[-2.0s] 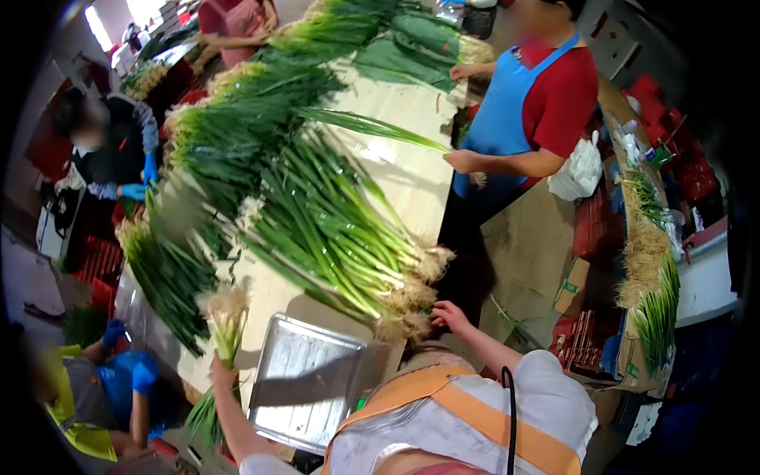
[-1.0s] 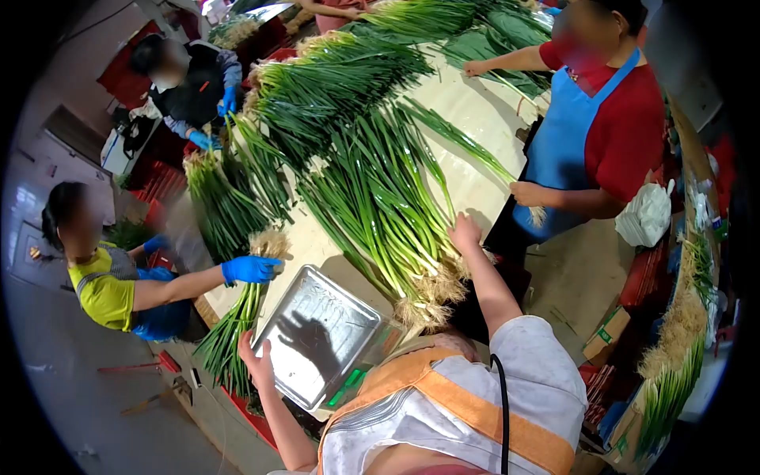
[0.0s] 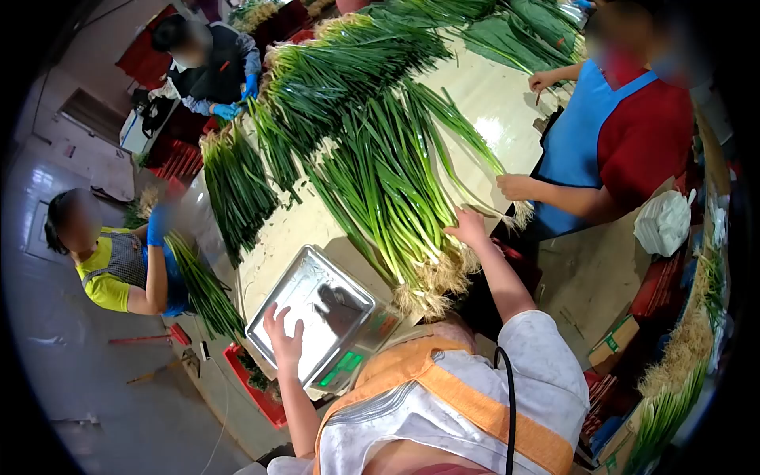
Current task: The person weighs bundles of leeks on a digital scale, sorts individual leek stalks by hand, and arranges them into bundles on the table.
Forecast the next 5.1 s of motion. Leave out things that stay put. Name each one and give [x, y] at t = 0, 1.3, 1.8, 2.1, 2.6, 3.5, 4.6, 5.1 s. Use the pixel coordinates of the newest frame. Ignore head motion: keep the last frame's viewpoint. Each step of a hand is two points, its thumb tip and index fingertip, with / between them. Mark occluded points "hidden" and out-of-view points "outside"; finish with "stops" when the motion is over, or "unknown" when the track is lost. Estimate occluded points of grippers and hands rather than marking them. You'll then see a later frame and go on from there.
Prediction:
bundle of leeks: hidden hidden [396, 219] [390, 219] [376, 200] [349, 206] [386, 209] [394, 224]
left hand: [300, 323]/[289, 310] [309, 335]/[299, 323] [365, 309]/[363, 294] [396, 282]/[398, 279] [400, 261]/[396, 261] [374, 251]/[367, 244] [412, 254]/[409, 247] [427, 261]/[427, 266]
right hand: [448, 228]/[456, 205] [449, 228]/[452, 220] [395, 260]/[389, 251] [381, 276]/[377, 251] [396, 228]/[394, 223] [451, 225]/[455, 212] [436, 257]/[442, 241] [437, 278]/[428, 264]

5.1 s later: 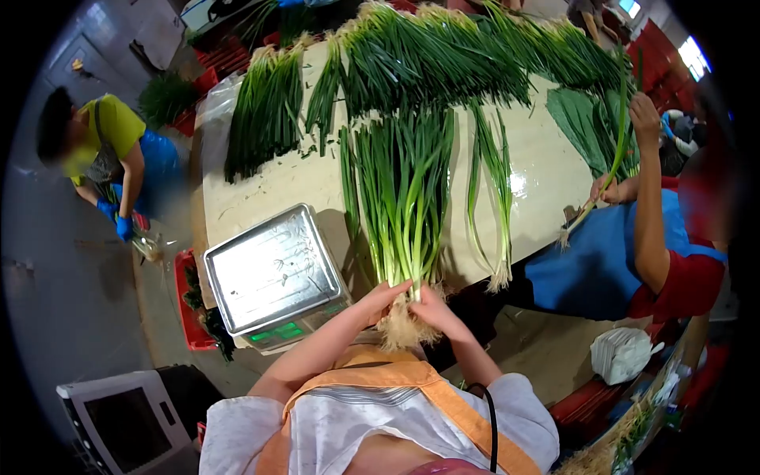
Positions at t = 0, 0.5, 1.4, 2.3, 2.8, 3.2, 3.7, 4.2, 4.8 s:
bundle of leeks: [398, 232] [381, 236] [364, 234] [350, 230] [377, 234] [388, 236] [231, 259] [247, 287] [263, 284]
small bunch of leeks: hidden [432, 217] [453, 218] [470, 203] stops
left hand: [410, 284]/[406, 285] [387, 277]/[397, 272] [370, 278]/[378, 271] [355, 282]/[364, 283] [387, 308]/[378, 296] [365, 310]/[361, 287] [266, 294]/[256, 286] [260, 302]/[245, 271] [257, 320]/[230, 282]
right hand: [410, 303]/[408, 284] [433, 261]/[436, 251] [456, 236]/[458, 233] [384, 290]/[384, 283] [375, 283]/[386, 260] [374, 277]/[381, 264] [294, 297]/[269, 260] [295, 261]/[299, 237] [433, 228]/[439, 225]

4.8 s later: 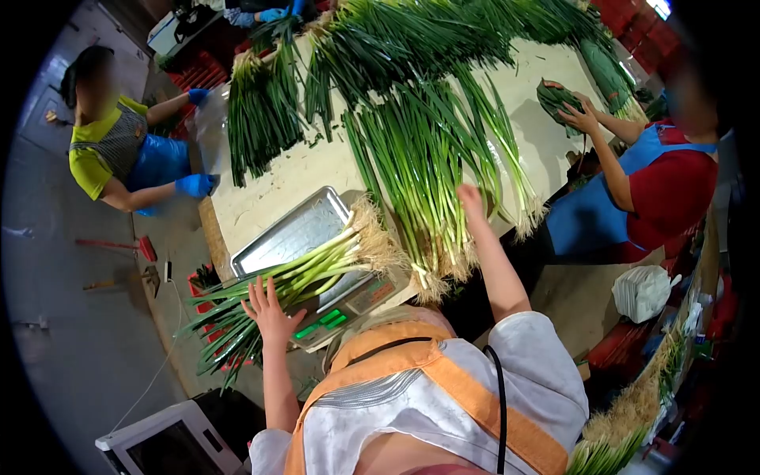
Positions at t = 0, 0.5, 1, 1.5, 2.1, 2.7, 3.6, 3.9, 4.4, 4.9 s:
single leek stalk: hidden [454, 171] [465, 174] [456, 219] [416, 220] [317, 193] [295, 268] [295, 268] hidden hidden
single leek stalk: hidden hidden hidden hidden hidden hidden [425, 201] [425, 201] [390, 178] [285, 275]
left hand: [302, 312]/[269, 277] [311, 310]/[283, 288] [305, 321]/[281, 304] [363, 279]/[357, 263] [440, 225]/[440, 226] [325, 181]/[327, 180] [342, 279]/[337, 271] [328, 315]/[326, 310] [317, 334]/[321, 333] [324, 340]/[323, 335]
right hand: [457, 187]/[461, 185] [428, 214]/[436, 206] [462, 178]/[465, 178] [466, 235]/[455, 238] [454, 257]/[446, 261] [514, 306]/[520, 296] [448, 235]/[450, 223] [435, 226]/[434, 210] [392, 218]/[383, 203] [335, 255]/[321, 249]

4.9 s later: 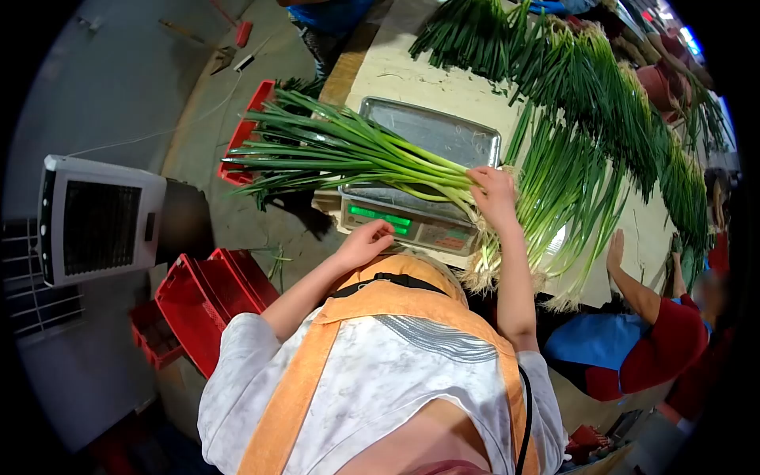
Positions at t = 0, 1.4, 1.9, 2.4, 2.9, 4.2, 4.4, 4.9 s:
single leek stalk: [398, 154] [421, 158] hidden hidden hidden hidden hidden hidden
single leek stalk: hidden [606, 242] [606, 242] [606, 242] [606, 242] [429, 146] [423, 140] hidden
left hand: [391, 238]/[391, 232] [347, 190]/[350, 186] [355, 190]/[358, 186] [359, 194]/[361, 190] [372, 197]/[375, 194] [418, 219]/[428, 200] [425, 197]/[457, 158] [413, 194]/[450, 155]
right hand: [476, 186]/[471, 171] [528, 237]/[536, 234] [526, 229]/[523, 226] [527, 245]/[534, 243] [550, 264]/[564, 265] [490, 190]/[490, 181] [485, 192]/[484, 185] [501, 194]/[506, 176]

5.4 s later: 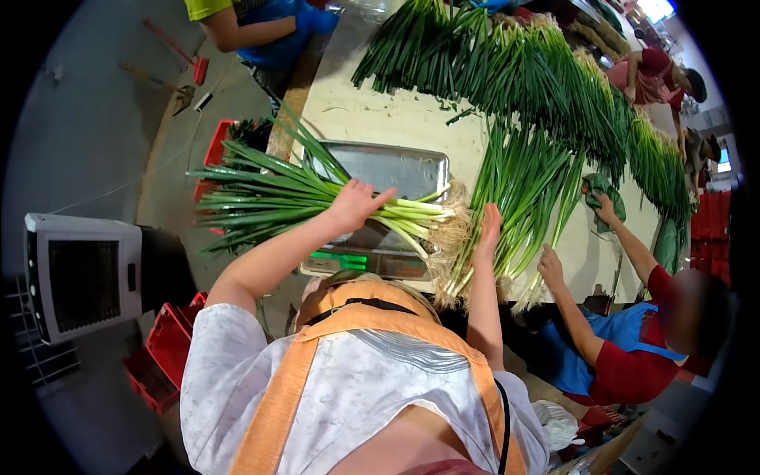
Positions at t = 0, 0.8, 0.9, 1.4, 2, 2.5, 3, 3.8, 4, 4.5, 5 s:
bundle of leeks: [344, 202] [341, 106] [352, 104] [612, 191] stops
bundle of leeks: hidden hidden hidden hidden hidden [530, 230] [521, 205] [515, 216] [505, 214] [514, 216] [529, 229]
left hand: [361, 214]/[393, 189] [350, 131]/[350, 100] [354, 124]/[351, 90] [303, 171]/[303, 164] [355, 211]/[359, 204] [491, 265]/[496, 253] [501, 237]/[503, 231] [512, 242]/[508, 243] [502, 241]/[498, 241] [509, 245]/[507, 246] [526, 249]/[523, 251]
right hand: [500, 215]/[493, 203] [479, 291]/[470, 282] [476, 289]/[467, 281] [482, 265]/[499, 261] [543, 267]/[542, 266] [498, 255]/[497, 246] [517, 263]/[524, 258] [546, 274]/[544, 274] [550, 286]/[548, 284] [542, 279]/[542, 275] [542, 285]/[533, 282]

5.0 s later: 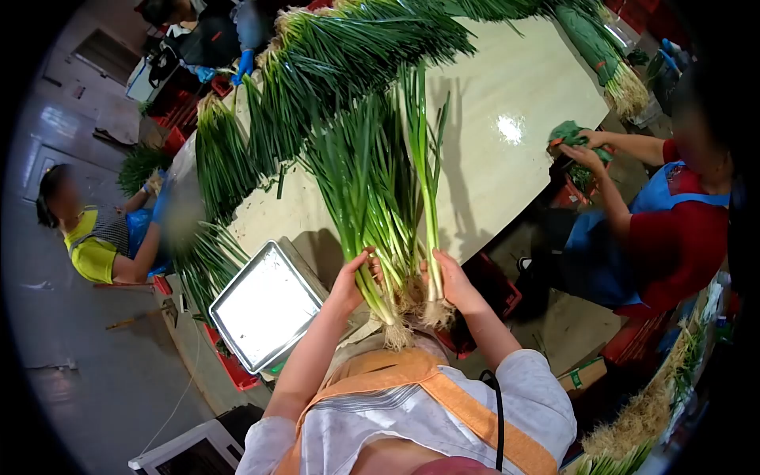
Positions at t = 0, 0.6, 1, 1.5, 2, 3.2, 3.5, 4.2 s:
bundle of leeks: [354, 232] [381, 234] [383, 238] [359, 236] [338, 246] [330, 247] [349, 247] [344, 265]
left hand: [366, 251]/[373, 250] [391, 261]/[390, 257] [385, 266]/[389, 263] [373, 260]/[368, 260] [358, 268]/[356, 262] [345, 268]/[346, 254] [366, 261]/[370, 252] [307, 237]/[337, 235]
right hand: [434, 251]/[427, 255] [383, 303]/[389, 292] [399, 290]/[393, 278] [387, 287]/[381, 275] [415, 246]/[423, 236] [423, 236]/[424, 231] [403, 255]/[400, 248] [360, 321]/[357, 279]

